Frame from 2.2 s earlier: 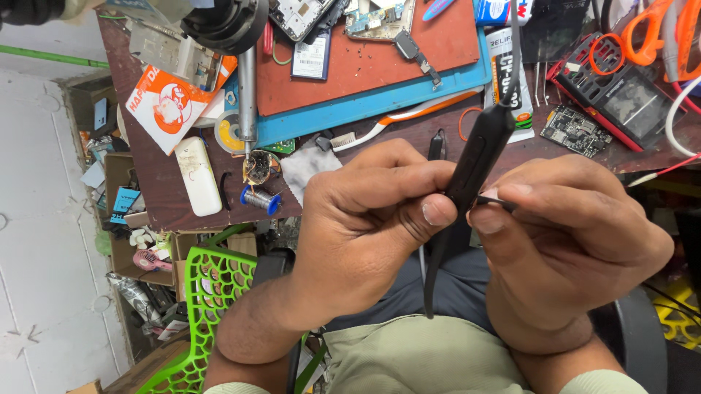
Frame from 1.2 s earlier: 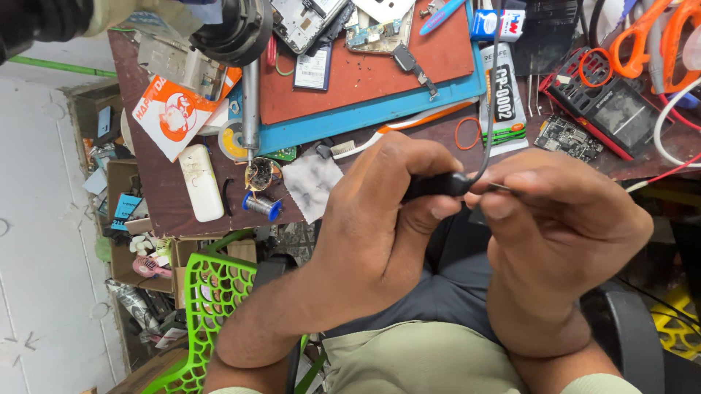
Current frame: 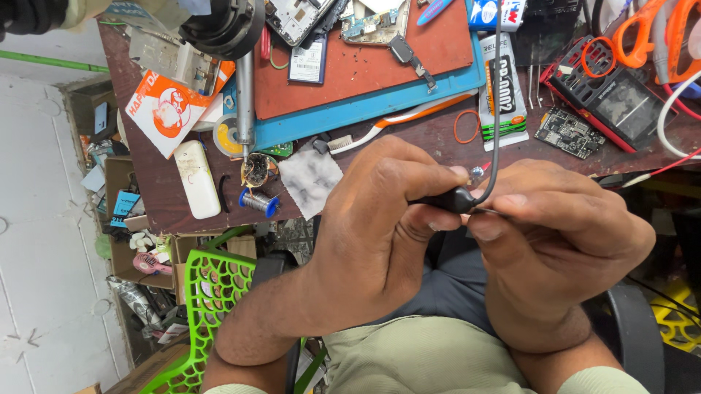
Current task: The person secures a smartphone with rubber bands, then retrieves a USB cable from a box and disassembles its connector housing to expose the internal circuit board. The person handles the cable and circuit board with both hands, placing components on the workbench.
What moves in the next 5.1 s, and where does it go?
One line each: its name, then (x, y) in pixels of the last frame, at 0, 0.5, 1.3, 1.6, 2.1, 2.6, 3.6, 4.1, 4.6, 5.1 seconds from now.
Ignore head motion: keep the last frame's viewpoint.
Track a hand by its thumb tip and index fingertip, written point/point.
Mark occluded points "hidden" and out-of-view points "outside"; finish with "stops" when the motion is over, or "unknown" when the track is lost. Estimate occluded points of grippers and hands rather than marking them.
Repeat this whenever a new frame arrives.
black earphone cable with control housing: (449, 200) (454, 199) (443, 187) (447, 183) (452, 186) (452, 167) (406, 95) (409, 99) (408, 100) (392, 104)
flat metal pry blade: (485, 210) (490, 201) (455, 219) (455, 226) (458, 221) (456, 214) (416, 131) stops
left hand: (449, 200)/(447, 178) (446, 198)/(446, 177) (428, 189)/(438, 162) (426, 188)/(438, 162) (437, 186)/(439, 164) (432, 164)/(445, 136) (405, 103)/(405, 83) (411, 107)/(409, 85) (411, 106)/(408, 90) (397, 109)/(392, 95)
right hand: (475, 217)/(506, 205) (470, 205)/(498, 180) (443, 196)/(467, 183) (444, 194)/(464, 179) (451, 195)/(475, 173) (452, 182)/(465, 168) (417, 108)/(425, 70) (427, 96)/(423, 84) (428, 95)/(426, 85) (407, 101)/(405, 93)

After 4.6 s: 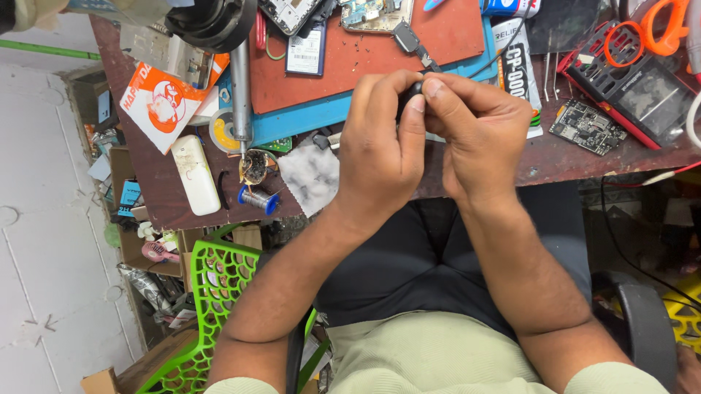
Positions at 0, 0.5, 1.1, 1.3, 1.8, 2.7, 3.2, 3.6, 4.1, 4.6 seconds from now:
black earphone cable with control housing: (412, 93) (395, 97) (395, 122) (419, 112) (436, 102) (434, 96) (455, 89) (476, 113) (493, 120) (515, 157)
black plastic housing cover: hidden hidden (347, 57) (362, 84) (374, 42) (359, 55) stops
small green circuit board: hidden hidden (397, 116) (421, 107) (437, 98) (436, 90) (449, 88) (468, 97) (453, 115) (464, 146)
left hand: (415, 100)/(412, 83) (399, 103)/(394, 87) (338, 59)/(349, 55) (355, 61)/(370, 60) (365, 74)/(375, 22) (438, 108)/(424, 90) (440, 104)/(439, 91) (456, 121)/(463, 112) (449, 135)/(447, 113) (453, 167)/(451, 139)
right hand: (434, 87)/(431, 76) (410, 93)/(409, 84) (429, 87)/(425, 79) (456, 73)/(448, 63) (468, 59)/(460, 50) (469, 65)/(468, 55) (475, 77)/(484, 60) (496, 54)/(529, 24) (494, 139)/(514, 94) (526, 178)/(552, 129)

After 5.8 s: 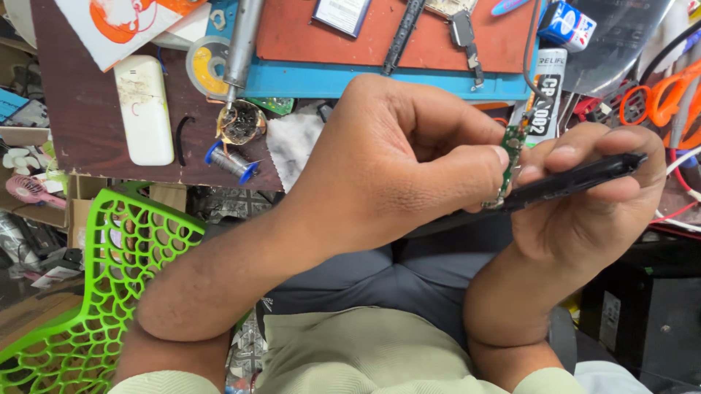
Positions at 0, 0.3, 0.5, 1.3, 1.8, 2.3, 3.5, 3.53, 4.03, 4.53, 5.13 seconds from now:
black earphone cable with control housing: (570, 182) (584, 198) (584, 202) (591, 224) (586, 220) (583, 197) (382, 87) (383, 90) (321, 97) (283, 74) (334, 168)
small green circuit board: (508, 162) (523, 195) (527, 201) (541, 222) (538, 222) (518, 177) (331, 28) (334, 33) (282, 50) (266, 50) (358, 113)
left hand: (496, 166)/(507, 158) (503, 196)/(516, 192) (514, 201)/(528, 201) (518, 243)/(541, 220) (518, 244)/(537, 217) (504, 178)/(521, 183) (320, 42)/(319, 25) (325, 52)/(324, 35) (276, 68)/(277, 61) (250, 62)/(264, 65) (340, 122)/(349, 120)
right hand: (627, 194)/(601, 155) (636, 202)/(608, 167) (638, 210)/(606, 174) (638, 241)/(602, 200) (631, 237)/(595, 199) (647, 205)/(619, 161) (566, 258)/(568, 246) (551, 240)/(543, 228) (573, 217)/(588, 189) unknown

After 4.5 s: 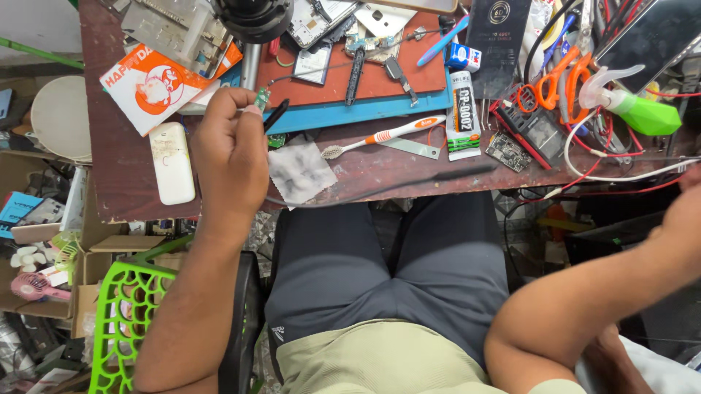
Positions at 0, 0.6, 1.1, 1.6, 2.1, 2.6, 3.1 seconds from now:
black earphone cable with control housing: (275, 114) (322, 183) (368, 174) (391, 199) (390, 190) (384, 184) (380, 184)
small green circuit board: (262, 100) (332, 131) (360, 153) hidden hidden hidden (377, 175)
left hand: (252, 108)/(261, 110) (320, 138)/(326, 138) (351, 155)/(352, 135) (377, 177)/(371, 141) (377, 175)/(375, 167) (368, 166)/(369, 156) (363, 167)/(359, 154)

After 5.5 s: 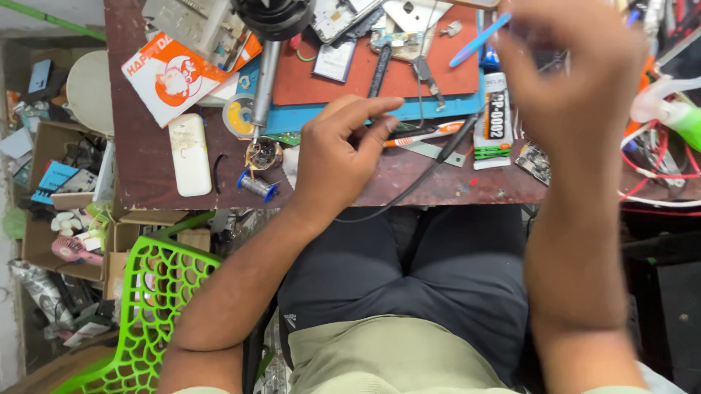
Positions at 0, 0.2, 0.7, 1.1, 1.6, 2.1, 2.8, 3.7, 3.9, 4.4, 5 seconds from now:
black earphone cable with control housing: (367, 132) (416, 147) (415, 160) (419, 139) (444, 218) (441, 222) (423, 195) (413, 158) (403, 166) (394, 161) (389, 141)
small green circuit board: hidden (416, 139) (418, 154) (425, 162) (443, 175) (447, 178) (444, 182) (433, 173) (421, 180) (408, 173) (393, 165)
left hand: (391, 122)/(395, 102) (397, 137)/(400, 115) (415, 172)/(413, 125) (401, 153)/(408, 131) (408, 190)/(413, 171) (410, 202)/(419, 177) (416, 194)/(417, 167) (413, 167)/(405, 155) (404, 176)/(397, 164) (401, 181)/(390, 166) (377, 178)/(375, 162)
right hand: (497, 64)/(503, 42) (439, 157)/(452, 127) (434, 162)/(437, 142) (436, 173)/(448, 135) (457, 176)/(470, 164) (460, 182)/(481, 162) (455, 188)/(471, 171) (434, 173)/(432, 155) (427, 187)/(427, 162) (412, 183)/(414, 173) (406, 173)/(408, 166)

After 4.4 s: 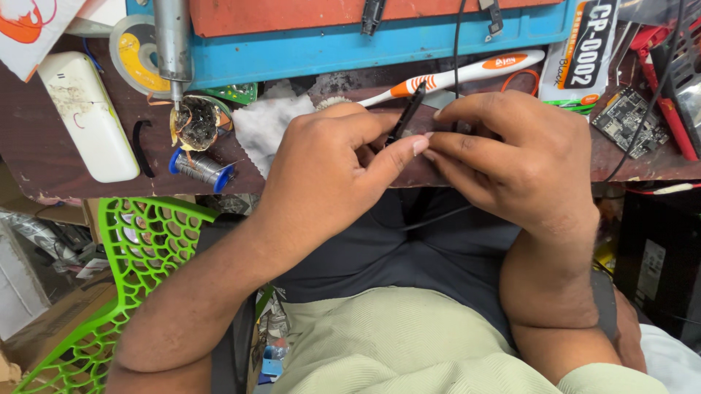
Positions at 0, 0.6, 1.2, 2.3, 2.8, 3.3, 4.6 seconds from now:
black earphone cable with control housing: (406, 115) (399, 83) (395, 66) (361, 80) (358, 99) (356, 98) (389, 92)
small green circuit board: (428, 136) (404, 124) (402, 120) (385, 102) (375, 106) (385, 85) hidden
left hand: (416, 149)/(399, 122) (380, 142)/(376, 118) (377, 126)/(379, 96) (363, 99)/(362, 65) (373, 122)/(358, 70) (372, 112)/(357, 85) (380, 93)/(376, 74)
right hand: (433, 150)/(436, 137) (424, 135)/(429, 126) (425, 133)/(432, 120) (418, 44)/(423, 38) (394, 123)/(400, 103) (403, 91)/(409, 82) (409, 107)/(411, 84)

